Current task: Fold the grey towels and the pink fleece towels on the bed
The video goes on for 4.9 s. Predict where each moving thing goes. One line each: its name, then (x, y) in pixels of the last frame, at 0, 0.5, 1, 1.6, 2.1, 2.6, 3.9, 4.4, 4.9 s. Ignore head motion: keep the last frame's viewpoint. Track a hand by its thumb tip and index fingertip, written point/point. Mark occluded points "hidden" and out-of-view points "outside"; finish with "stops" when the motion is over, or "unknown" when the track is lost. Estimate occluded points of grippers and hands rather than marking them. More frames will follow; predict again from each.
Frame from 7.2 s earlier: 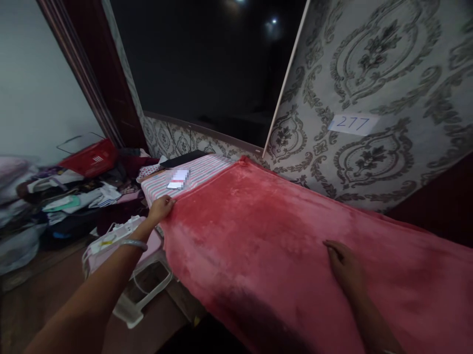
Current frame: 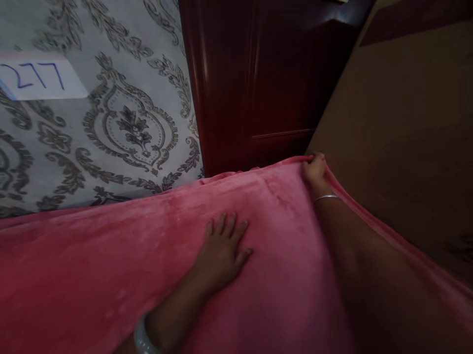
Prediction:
pink fleece towel: (177, 265) (178, 268) (178, 268) (178, 268) (190, 268) (193, 271) outside stops
left hand: (252, 248)/(247, 222) (250, 247)/(239, 220) (249, 246)/(236, 220) (249, 245)/(236, 219) (246, 238)/(235, 214) (247, 237)/(236, 214) (204, 274)/(197, 239) unknown

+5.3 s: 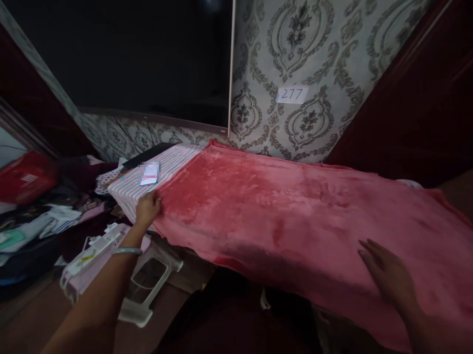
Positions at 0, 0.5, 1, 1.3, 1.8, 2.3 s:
pink fleece towel: (296, 216) (295, 215) (291, 217) (285, 211) (281, 209) (284, 219)
left hand: (160, 199)/(157, 191) (168, 184)/(165, 178) (175, 178)/(171, 173) (177, 175)/(171, 171) (178, 175)/(170, 170) (182, 177)/(180, 178)
right hand: (360, 250)/(357, 242) (351, 242)/(349, 239) (320, 219)/(318, 218) (319, 217)/(317, 215) (321, 220)/(317, 218) (327, 218)/(322, 220)

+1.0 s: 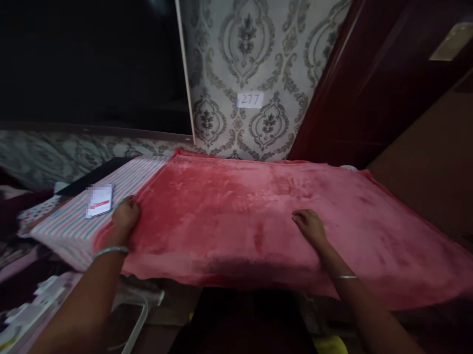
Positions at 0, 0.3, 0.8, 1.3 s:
pink fleece towel: (270, 216) (263, 212) (259, 211) (263, 220)
left hand: (137, 202)/(132, 196) (139, 198)/(130, 193) (141, 197)/(130, 192) (146, 200)/(144, 200)

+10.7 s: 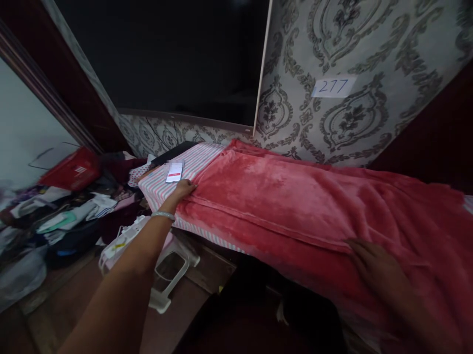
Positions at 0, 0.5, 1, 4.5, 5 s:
pink fleece towel: (325, 216) (331, 215) (334, 209) (298, 199) (309, 201)
left hand: (196, 186)/(192, 188) (197, 188)/(195, 184) (178, 171)/(178, 167) unknown
right hand: (353, 253)/(343, 244) (365, 256)/(352, 239) (364, 253)/(341, 238) outside outside

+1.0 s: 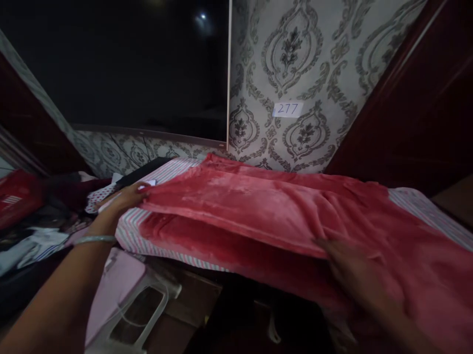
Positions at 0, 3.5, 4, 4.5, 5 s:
pink fleece towel: (303, 216) (274, 209) (283, 210) (279, 212) (274, 215)
right hand: (332, 253)/(313, 242) outside outside unknown

